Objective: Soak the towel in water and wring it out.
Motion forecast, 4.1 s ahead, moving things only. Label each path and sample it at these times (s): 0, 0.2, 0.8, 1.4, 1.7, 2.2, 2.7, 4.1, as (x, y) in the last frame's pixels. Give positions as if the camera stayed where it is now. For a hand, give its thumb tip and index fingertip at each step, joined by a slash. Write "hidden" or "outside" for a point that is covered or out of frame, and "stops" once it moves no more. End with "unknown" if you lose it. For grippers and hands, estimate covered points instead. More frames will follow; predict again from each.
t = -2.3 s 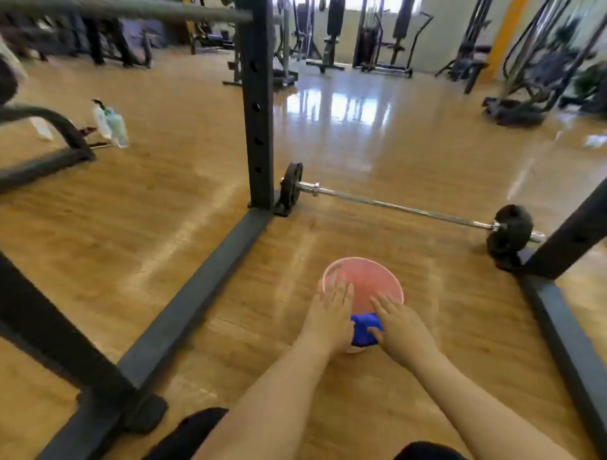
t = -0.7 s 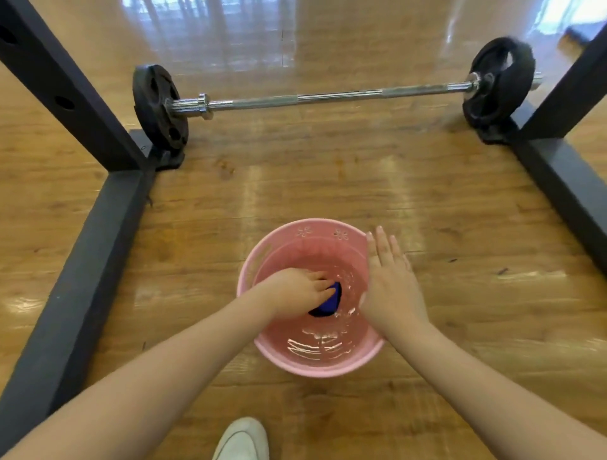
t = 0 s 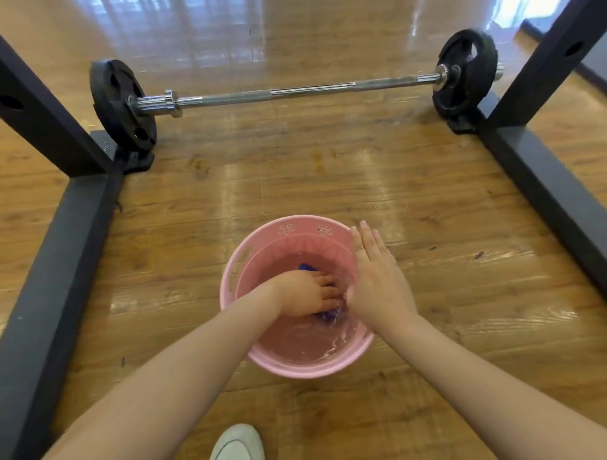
blue towel with black trim: (322, 302) (331, 297) (284, 254) (285, 265) (289, 273) (319, 271) (338, 268) (307, 283)
left hand: (324, 301)/(344, 294) (328, 293)/(346, 286) (275, 220)/(290, 230) (293, 254)/(294, 237) (296, 255)/(297, 251) (326, 257)/(329, 247) (353, 252)/(355, 255) (319, 251)/(311, 266)
right hand: (359, 279)/(355, 221) (359, 282)/(357, 222) (357, 281)/(356, 221) (356, 279)/(356, 222) (354, 277)/(356, 222) (317, 287)/(352, 224) (325, 278)/(361, 218) (335, 277)/(361, 219)

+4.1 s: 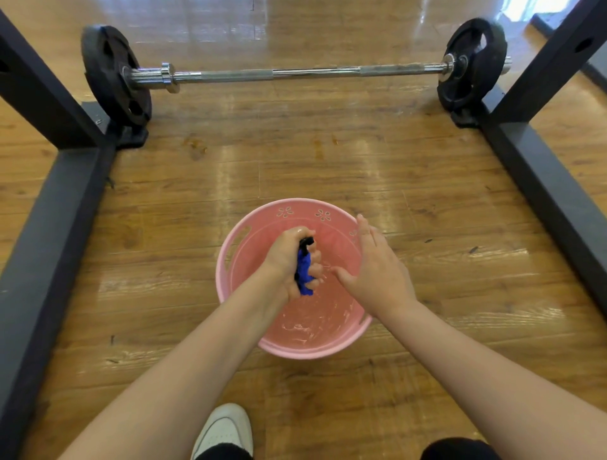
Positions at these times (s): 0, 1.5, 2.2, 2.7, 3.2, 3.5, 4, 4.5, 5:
blue towel with black trim: (303, 267) (302, 268) (305, 262) (317, 256) (309, 246) (288, 245) (290, 255) (330, 286) (283, 371)
left hand: (317, 235)/(309, 249) (301, 244)/(297, 244) (306, 255)/(311, 239) (328, 252)/(327, 238) (318, 231)/(321, 228) (282, 200)/(291, 232) (296, 208)/(302, 238) (307, 295)/(313, 281) (261, 379)/(270, 319)
right hand: (331, 262)/(361, 205) (317, 264)/(359, 207) (316, 270)/(359, 207) (320, 274)/(359, 207) (321, 270)/(360, 207) (318, 270)/(359, 205) (323, 269)/(360, 207) (348, 257)/(361, 213) (304, 363)/(290, 301)

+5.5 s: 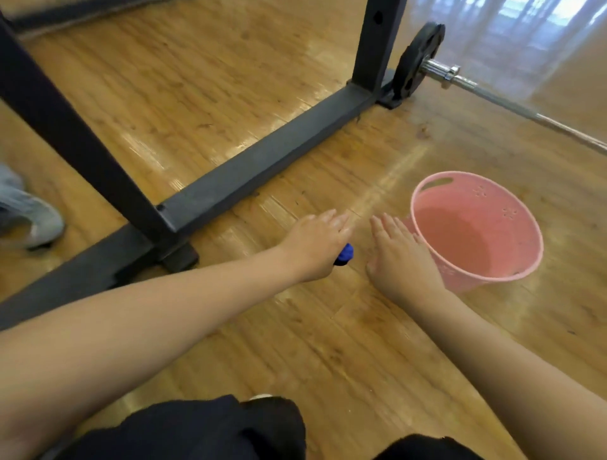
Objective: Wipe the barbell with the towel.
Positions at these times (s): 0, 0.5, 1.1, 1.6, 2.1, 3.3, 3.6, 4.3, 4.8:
blue towel with black trim: (344, 254) (246, 238) hidden hidden hidden hidden hidden hidden hidden
left hand: (330, 247)/(357, 210) (230, 237)/(237, 187) unknown
right hand: (372, 251)/(373, 207) (268, 235)/(265, 186) unknown

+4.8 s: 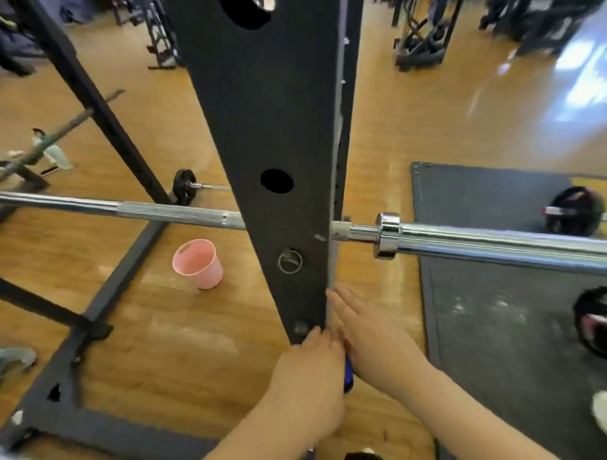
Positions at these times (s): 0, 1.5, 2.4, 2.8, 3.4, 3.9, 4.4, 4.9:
blue towel with black trim: (348, 375) outside outside outside outside outside outside outside
left hand: (338, 369)/(343, 322) outside outside outside outside outside outside (564, 268)/(606, 215)
right hand: (339, 322)/(326, 272) outside outside outside outside outside outside outside

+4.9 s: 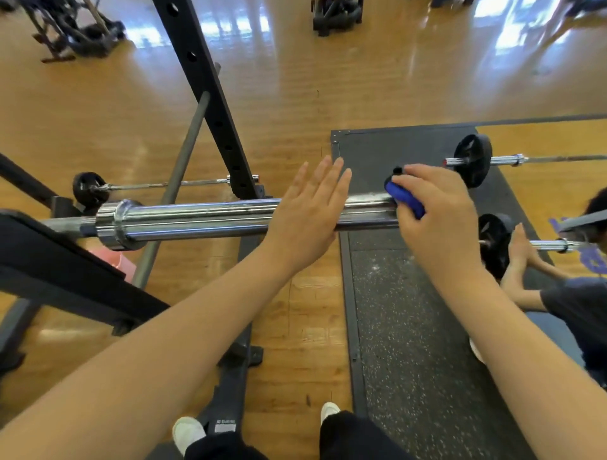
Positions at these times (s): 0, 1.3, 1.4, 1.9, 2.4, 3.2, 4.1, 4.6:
blue towel with black trim: (404, 196) (403, 195) (407, 218) (408, 225) (416, 239) (427, 236) (402, 229) (404, 231)
left hand: (323, 228)/(336, 169) (327, 204)/(339, 167) (330, 202)/(339, 167) (329, 206)/(337, 169) (321, 213)/(333, 169) (314, 227)/(330, 170) (319, 219)/(331, 173) (319, 211)/(331, 180)
right hand: (407, 195)/(402, 176) (407, 198)/(402, 175) (411, 219)/(403, 195) (405, 223)/(405, 202) (421, 237)/(410, 218) (422, 232)/(427, 199) (421, 229)/(400, 208) (419, 239)/(402, 208)

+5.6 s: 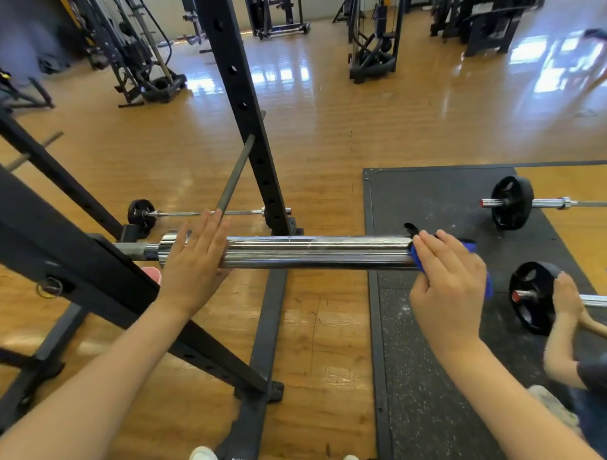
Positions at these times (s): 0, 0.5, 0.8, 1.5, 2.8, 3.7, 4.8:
blue towel with black trim: (421, 256) (425, 252) (430, 277) (430, 280) (466, 286) (427, 256) (400, 263)
left hand: (224, 270)/(222, 216) (213, 272)/(222, 222) (213, 271)/(222, 222) (210, 271)/(222, 226) (220, 267)/(234, 220) (219, 272)/(230, 228) (223, 263)/(240, 222)
right hand: (432, 260)/(422, 238) (438, 257)/(427, 232) (443, 279)/(430, 254) (445, 277)/(433, 260) (464, 277)/(462, 254) (444, 263)/(424, 242) (407, 268)/(402, 247)

